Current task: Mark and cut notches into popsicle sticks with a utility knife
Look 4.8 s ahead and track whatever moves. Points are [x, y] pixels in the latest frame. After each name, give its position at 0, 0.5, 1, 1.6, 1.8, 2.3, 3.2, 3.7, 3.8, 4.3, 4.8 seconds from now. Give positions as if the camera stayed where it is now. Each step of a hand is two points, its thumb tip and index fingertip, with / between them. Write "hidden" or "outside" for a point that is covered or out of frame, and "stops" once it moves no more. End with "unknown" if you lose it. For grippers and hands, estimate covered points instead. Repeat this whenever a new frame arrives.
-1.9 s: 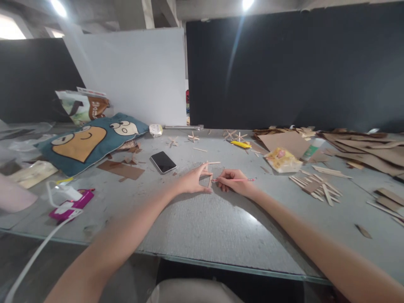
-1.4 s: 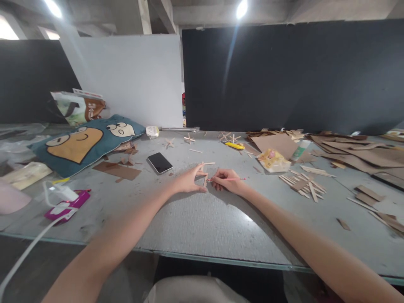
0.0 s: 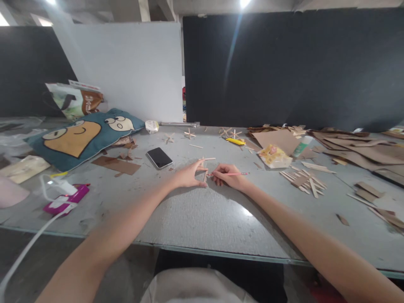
left hand: [208, 188]/[208, 158] [208, 186]/[207, 158] [208, 183]/[208, 155] [210, 187]/[209, 159] [210, 187]/[210, 160] [210, 186]/[210, 168] [209, 186]/[211, 172] [208, 187]/[210, 167] [208, 186]/[210, 170] stops
right hand: [210, 172]/[214, 177] [216, 164]/[218, 170] [217, 164]/[218, 170] [213, 169]/[213, 177] [213, 169]/[212, 177] [216, 165]/[214, 176] [215, 168]/[212, 177] stops

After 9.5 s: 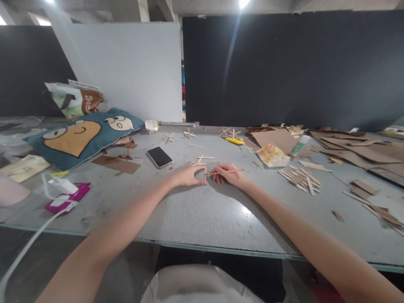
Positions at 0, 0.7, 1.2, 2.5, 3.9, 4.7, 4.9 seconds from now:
pink pencil: [226, 172] [226, 172] [226, 171] [227, 164] [226, 151] [227, 161] [227, 160]
short wooden popsicle stick: [205, 175] [205, 175] [205, 175] [204, 171] [205, 162] stops
left hand: [208, 185]/[208, 169] [208, 185]/[209, 170] [208, 185]/[208, 171] [206, 182]/[208, 167] [209, 168]/[209, 157] stops
right hand: [212, 168]/[212, 177] [212, 168]/[212, 176] [212, 168]/[212, 177] [215, 156]/[210, 163] [216, 151]/[213, 159] [215, 156]/[214, 164] [214, 156]/[214, 164]

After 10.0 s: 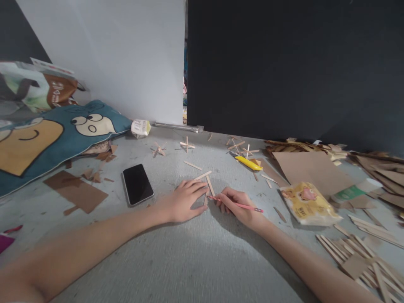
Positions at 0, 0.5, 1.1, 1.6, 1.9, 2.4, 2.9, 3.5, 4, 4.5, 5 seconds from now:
left hand: [209, 209]/[212, 193] [210, 208]/[213, 189] [209, 208]/[209, 182] [209, 208]/[209, 186] [209, 208]/[210, 187] [209, 208]/[209, 188] [209, 208]/[210, 188] [209, 208]/[210, 188] [208, 208]/[211, 193] stops

